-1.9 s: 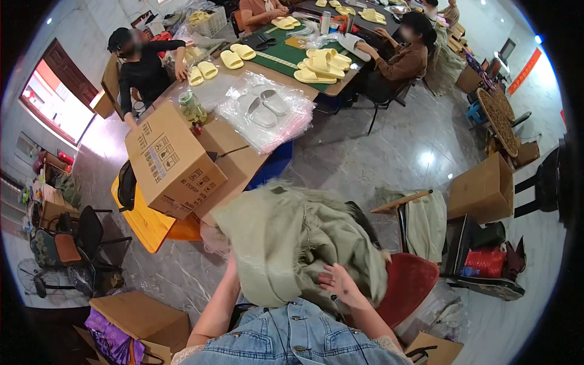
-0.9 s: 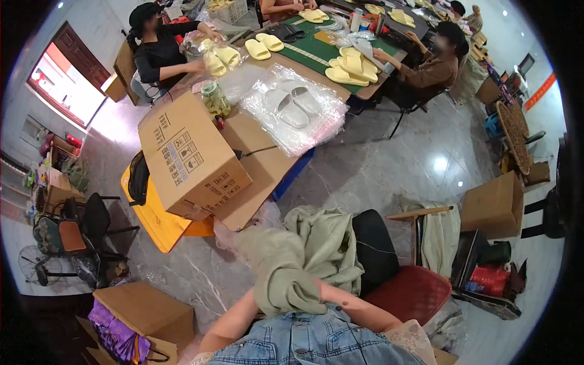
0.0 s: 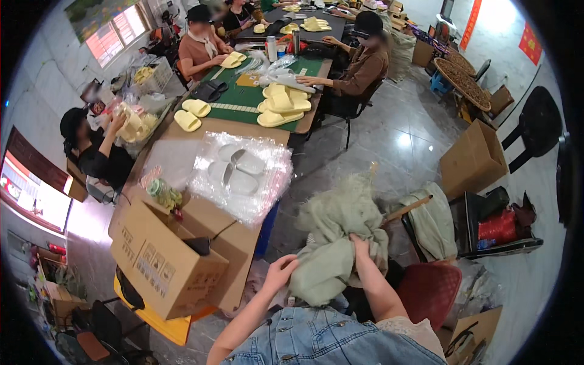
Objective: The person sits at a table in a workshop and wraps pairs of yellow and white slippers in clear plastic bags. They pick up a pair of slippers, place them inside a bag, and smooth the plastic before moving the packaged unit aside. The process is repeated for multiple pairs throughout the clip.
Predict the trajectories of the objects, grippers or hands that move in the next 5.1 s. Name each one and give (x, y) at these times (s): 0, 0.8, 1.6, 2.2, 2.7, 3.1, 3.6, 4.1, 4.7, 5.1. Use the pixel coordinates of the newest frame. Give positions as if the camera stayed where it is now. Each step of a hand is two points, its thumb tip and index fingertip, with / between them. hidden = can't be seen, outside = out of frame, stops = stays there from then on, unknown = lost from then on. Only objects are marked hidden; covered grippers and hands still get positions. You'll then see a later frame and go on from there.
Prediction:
green woven sack: (338, 237) (316, 187) (289, 187) (289, 187) (289, 187) (289, 187) (289, 187) (289, 187) (289, 187) hidden
green woven sack: (431, 222) (431, 222) (431, 222) (417, 202) (382, 178) (356, 173) (366, 165) (386, 163) (380, 137) (353, 131)
black chair with wooden poles: (412, 237) (412, 237) (412, 237) (404, 206) (393, 177) (373, 170) (383, 164) (391, 163) stops
left hand: (299, 265)/(299, 258) (297, 245)/(293, 249) (308, 223)/(305, 222) (333, 214)/(328, 215) (334, 209)/(328, 208) (326, 181)/(314, 179) (340, 156)/(335, 152) (354, 167)/(352, 166) (350, 141)/(351, 150) (324, 100)/(328, 94)
right hand: (351, 233)/(354, 232) (273, 229)/(275, 232) (426, 226)/(432, 231) (414, 195)/(413, 199) (346, 163)/(347, 167) (357, 182)/(362, 178) (375, 214)/(372, 220) (381, 185)/(388, 185) (371, 158)/(371, 160) (357, 169)/(344, 176)

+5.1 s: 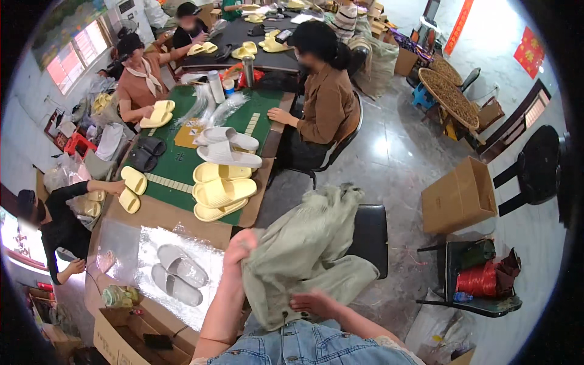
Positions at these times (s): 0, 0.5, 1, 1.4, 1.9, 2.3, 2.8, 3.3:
green woven sack: (301, 255) (286, 259) (297, 272) (286, 309) (245, 308) (249, 318) (274, 327) (287, 286)
left hand: (248, 257)/(256, 245) outside outside outside outside outside outside (259, 363)/(264, 361)
right hand: (305, 295)/(291, 297) (326, 202)/(315, 199) (300, 271)/(290, 272) (301, 246)/(289, 245) (329, 269)/(332, 264) (296, 290)/(295, 289) (256, 284)/(261, 272) (323, 208)/(319, 201)

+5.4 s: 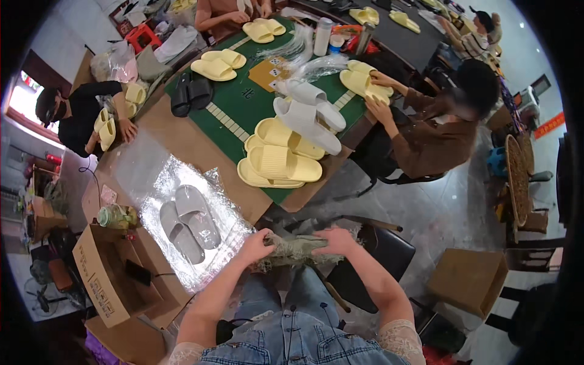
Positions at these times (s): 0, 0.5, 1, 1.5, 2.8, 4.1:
green woven sack: (297, 250) (285, 235) (278, 228) (271, 232) (281, 240) (337, 235)
left hand: (275, 245)/(273, 237) (267, 221)/(264, 215) (254, 195)/(251, 193) (276, 224)/(270, 212) (284, 309)/(287, 308) (332, 308)/(342, 300)
right hand: (318, 251)/(314, 234) (307, 213)/(308, 213) (307, 175)/(304, 175) (325, 197)/(327, 196) (303, 245)/(304, 251) (399, 228)/(403, 224)

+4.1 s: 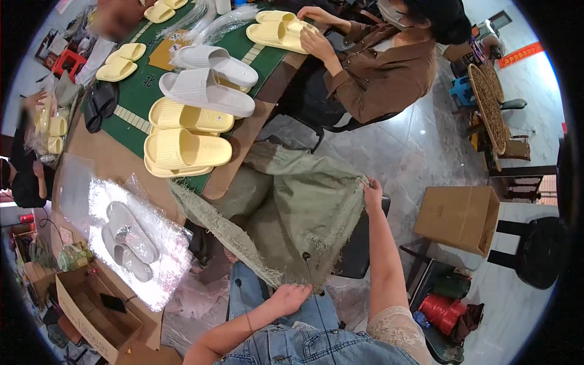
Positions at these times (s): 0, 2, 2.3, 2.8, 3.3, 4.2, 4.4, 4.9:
green woven sack: (283, 210) (282, 196) (266, 201) stops
chair with black seat and red back: hidden hidden (323, 347) (303, 336) (300, 328) hidden hidden hidden
left hand: (301, 296)/(311, 284) (287, 273)/(293, 256) (232, 295)/(240, 287) (146, 300)/(145, 299) (156, 301)/(150, 294) (171, 304)/(166, 299) stops
right hand: (362, 181)/(366, 176) (311, 255)/(304, 255) (309, 290)/(309, 293) (263, 305)/(264, 301) (270, 308)/(273, 305) (246, 247)/(249, 241) (246, 237)/(249, 231) (248, 220)/(251, 214)

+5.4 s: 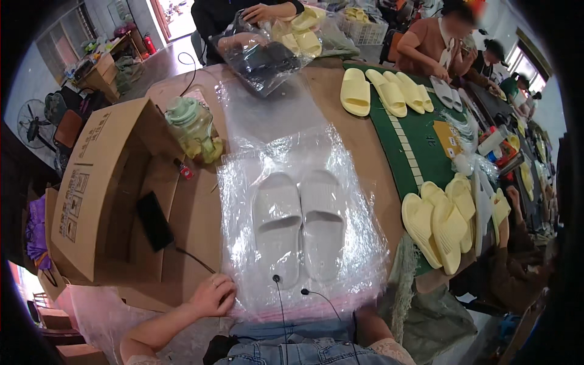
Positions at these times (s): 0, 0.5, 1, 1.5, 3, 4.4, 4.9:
pair of white slippers in a clear bag: (299, 226) (299, 226) (299, 226) (299, 226) (307, 213) (440, 316) hidden
left hand: (233, 296)/(234, 289) (248, 255)/(239, 237) (244, 257)/(238, 236) (250, 272)/(240, 248) (278, 239)/(265, 209) (259, 233)/(259, 216) (261, 235)/(260, 218)
right hand: (347, 295)/(351, 293) (366, 290)/(366, 287) (366, 300)/(366, 303) (352, 316)/(354, 320) (301, 212)/(321, 212) (449, 305)/(446, 308) (433, 300)/(434, 303)

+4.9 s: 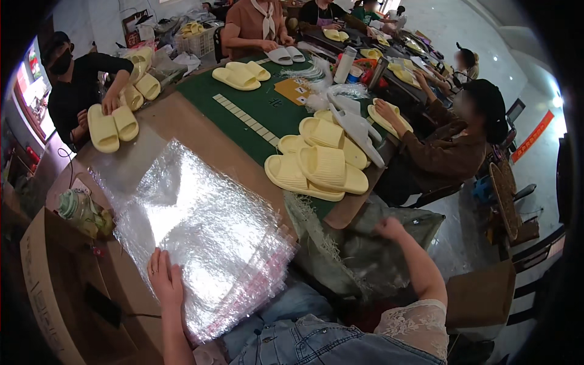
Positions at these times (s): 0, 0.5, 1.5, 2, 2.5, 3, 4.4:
pair of yellow slippers: (332, 160) (329, 157) (200, 276) (223, 208) (280, 260) (272, 264) (209, 234)
clear plastic bag: (208, 242) (208, 242) (187, 226) (188, 246) (186, 242) (184, 245) (206, 245)
left hand: (174, 267)/(165, 254) (181, 272)/(169, 258) (191, 253)/(180, 234) (226, 272)/(209, 250) (217, 265)/(215, 259) (225, 268)/(221, 248) (204, 266)/(175, 247)
right hand: (375, 227)/(380, 229) (342, 167)/(343, 152) (206, 252)/(202, 250) (228, 193)/(231, 192) (288, 243)/(275, 226) (276, 260)/(279, 254) (223, 231)/(235, 222)

